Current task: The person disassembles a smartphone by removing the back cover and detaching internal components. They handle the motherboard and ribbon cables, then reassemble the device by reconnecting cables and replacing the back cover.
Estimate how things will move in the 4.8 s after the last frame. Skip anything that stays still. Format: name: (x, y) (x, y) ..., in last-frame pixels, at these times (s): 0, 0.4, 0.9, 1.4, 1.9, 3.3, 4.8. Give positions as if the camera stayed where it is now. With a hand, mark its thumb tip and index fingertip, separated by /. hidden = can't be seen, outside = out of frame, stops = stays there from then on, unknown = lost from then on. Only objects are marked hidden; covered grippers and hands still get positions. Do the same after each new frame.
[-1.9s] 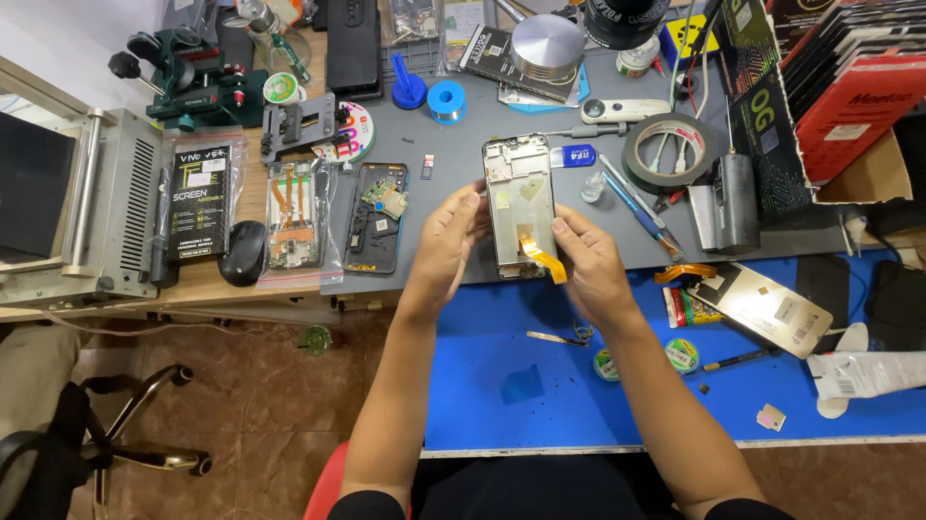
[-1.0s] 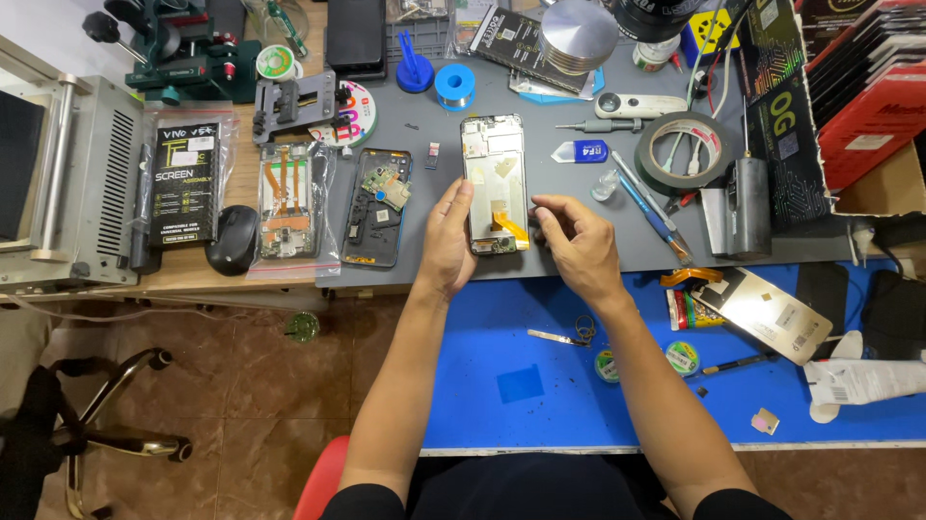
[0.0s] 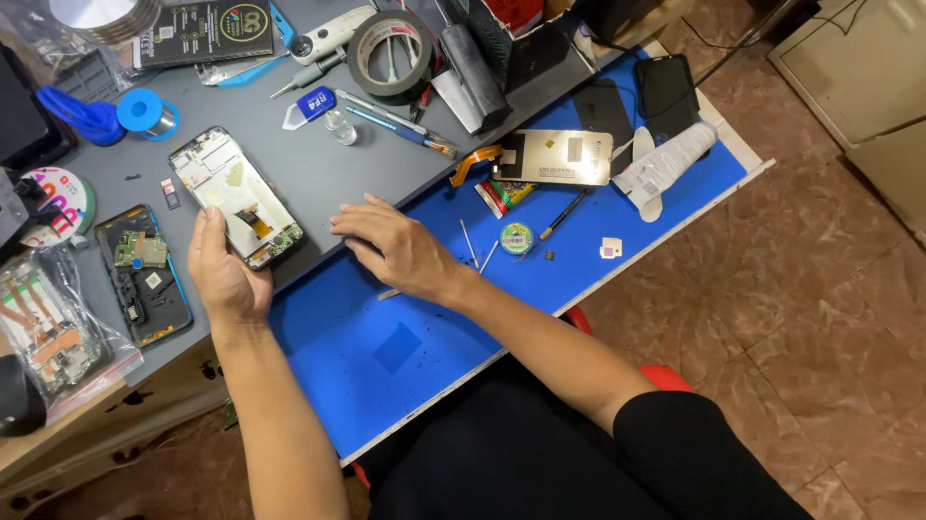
opened smartphone frame with orange ribbon cable: (236, 198) (245, 203) (261, 191) (265, 188) (261, 192) (273, 168) (262, 178)
thin metal tweezers: hidden hidden hidden hidden (628, 117) outside outside
white squeeze tube: (666, 163) (666, 163) (690, 134) (693, 130) (658, 165) stops
left hand: (209, 204)/(222, 189) (218, 208)/(231, 201) (235, 194)/(242, 180) (241, 193)/(248, 175) (237, 199)/(250, 177) (253, 173)/(258, 164) (246, 189)/(251, 173)
right hand: (348, 242)/(331, 228) (479, 162)/(475, 169) (627, 148)/(617, 138) (616, 152)/(611, 138) (661, 117)/(667, 106) outside (306, 162)/(295, 155)

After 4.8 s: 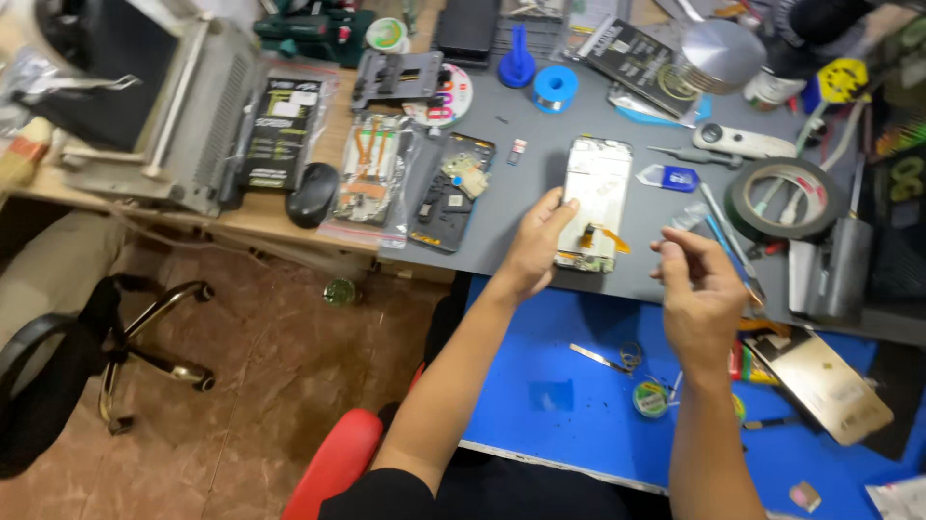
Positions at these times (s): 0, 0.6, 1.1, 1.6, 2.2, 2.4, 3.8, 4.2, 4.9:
opened smartphone frame with orange ribbon cable: (595, 205) (591, 206) (596, 207) (597, 213) (587, 207) (590, 207) (557, 139) (549, 154) (548, 158)
left hand: (578, 204)/(589, 193) (578, 206)/(586, 187) (580, 209)/(591, 188) (583, 212)/(594, 196) (571, 207)/(581, 189) (576, 206)/(586, 189) (526, 144)/(552, 124) (551, 169)/(573, 140) (552, 184)/(572, 147)
right hand: (673, 247)/(668, 232) (630, 249)/(633, 224) (843, 485)/(773, 439) outside (644, 247)/(643, 210) (628, 234)/(630, 201) (603, 213)/(611, 191) (586, 218)/(591, 198) (582, 223)/(573, 220)

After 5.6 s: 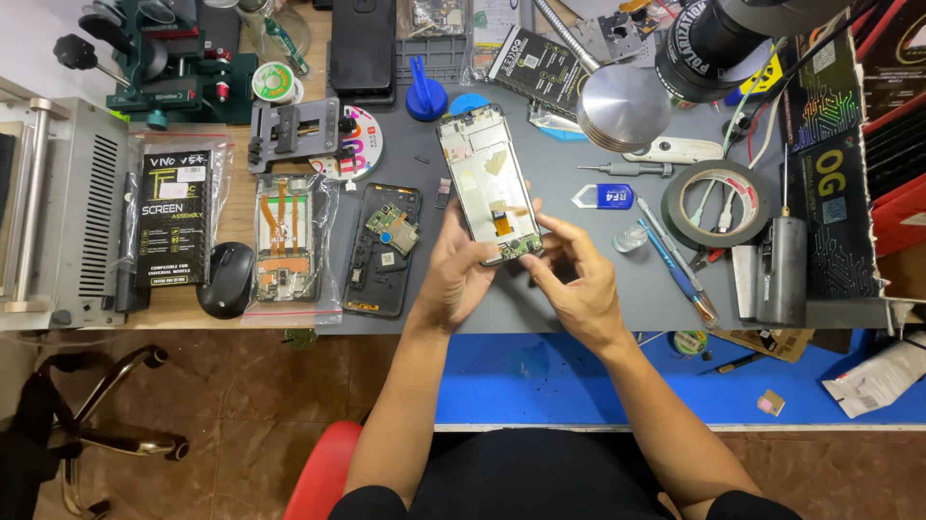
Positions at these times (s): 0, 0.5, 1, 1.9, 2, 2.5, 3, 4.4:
opened smartphone frame with orange ribbon cable: (489, 183) (495, 182) (492, 180) (491, 180) (491, 179) (488, 175) (469, 174) (472, 209)
left hand: (502, 248)/(479, 181) (511, 243)/(481, 185) (508, 252)/(480, 180) (517, 244)/(479, 183) (517, 245)/(479, 183) (518, 236)/(475, 176) (502, 235)/(457, 176) (519, 240)/(463, 206)
right hand: (524, 261)/(541, 216) (528, 258)/(547, 217) (530, 254)/(545, 212) (524, 245)/(545, 207) (526, 243)/(544, 209) (521, 242)/(541, 210) (539, 262)/(547, 231) (527, 246)/(520, 237)

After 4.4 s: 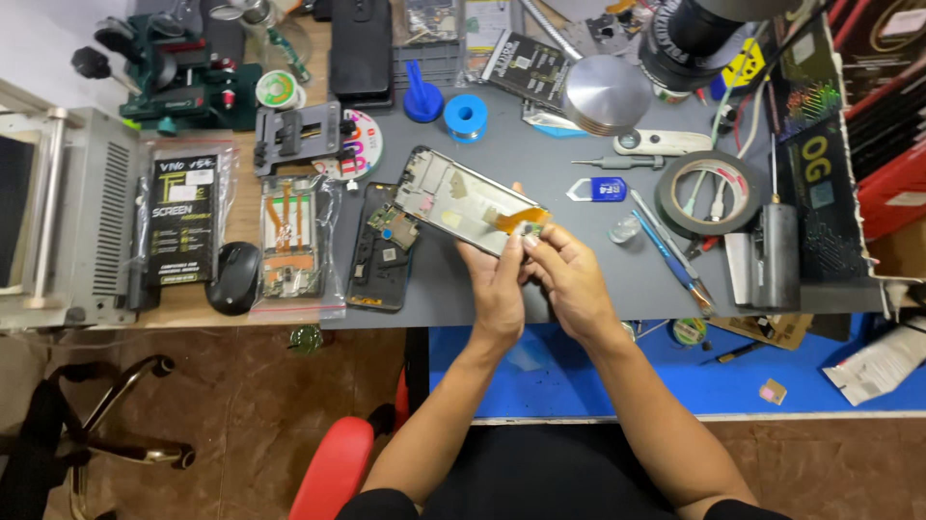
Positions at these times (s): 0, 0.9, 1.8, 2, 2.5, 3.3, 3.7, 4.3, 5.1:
opened smartphone frame with orange ribbon cable: (470, 204) (519, 273) (513, 268) (510, 270) (511, 278) (510, 281) (510, 283) stops
left hand: (516, 232)/(461, 201) (445, 216)/(498, 202) (518, 243)/(521, 194) (518, 245)/(523, 197) (506, 234)/(514, 215) (505, 230)/(515, 227) (502, 226)/(513, 228) (501, 232)/(515, 229) (497, 233)/(510, 231)
right hand: (524, 238)/(517, 230) (567, 229)/(549, 206) (535, 218)/(535, 207) (531, 218)/(533, 211) (526, 226)/(529, 224) (528, 234)/(524, 228) (520, 237)/(519, 229) stops

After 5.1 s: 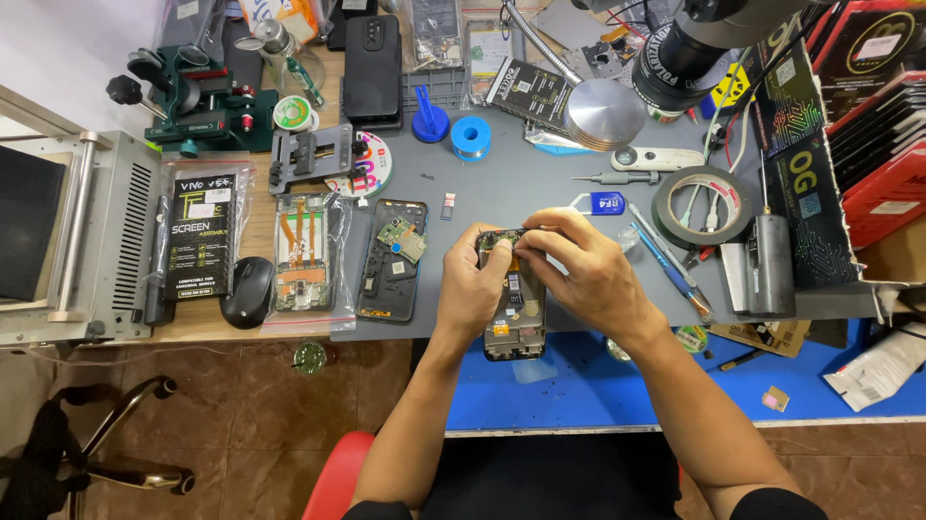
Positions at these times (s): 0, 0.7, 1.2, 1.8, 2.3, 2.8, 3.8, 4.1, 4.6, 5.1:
opened smartphone frame with orange ribbon cable: (511, 295) (510, 292) (512, 293) (522, 279) (509, 263) (509, 253) (507, 253) (503, 253) (499, 258) (501, 264)
left hand: (502, 245)/(515, 243) (503, 242)/(512, 246) (505, 245)/(513, 246) (529, 237)/(526, 242) (516, 221)/(522, 214) (523, 212)/(526, 205) (497, 204)/(510, 197) (492, 204)/(504, 204) (492, 211)/(500, 215) (498, 217)/(506, 216)
right hand: (524, 247)/(523, 243) (522, 248)/(521, 244) (524, 249)/(528, 245) (535, 235)/(539, 204) (529, 202)/(532, 173) (527, 203)/(534, 168) (530, 211)/(530, 178) (524, 212)/(523, 178) (537, 198)/(519, 188) (525, 219)/(522, 200)

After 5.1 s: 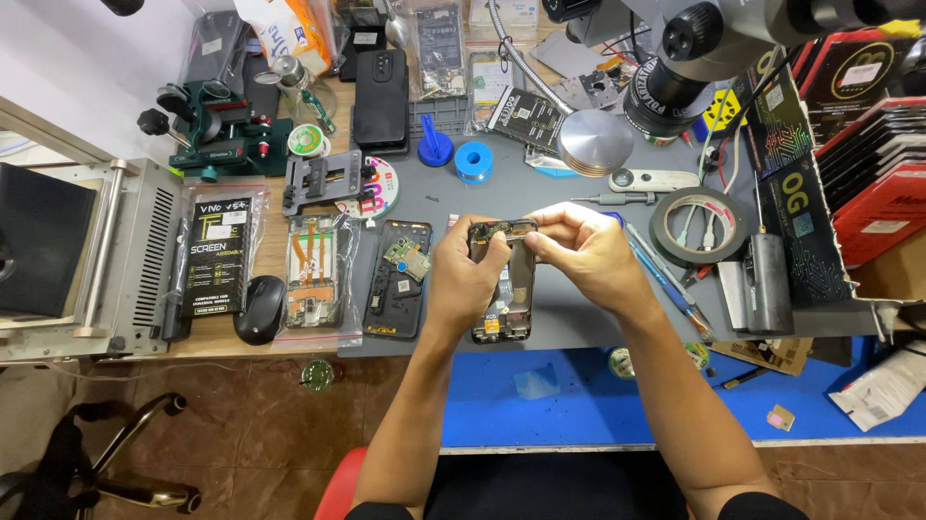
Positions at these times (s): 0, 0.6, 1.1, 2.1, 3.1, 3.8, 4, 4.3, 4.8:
right hand: (524, 239)/(522, 221) (518, 242)/(524, 231) (519, 238)/(529, 230) (532, 235)/(532, 213) (523, 246)/(524, 237) (524, 238)/(525, 232) (523, 239)/(524, 235) (523, 239)/(525, 237) (557, 229)/(542, 226)

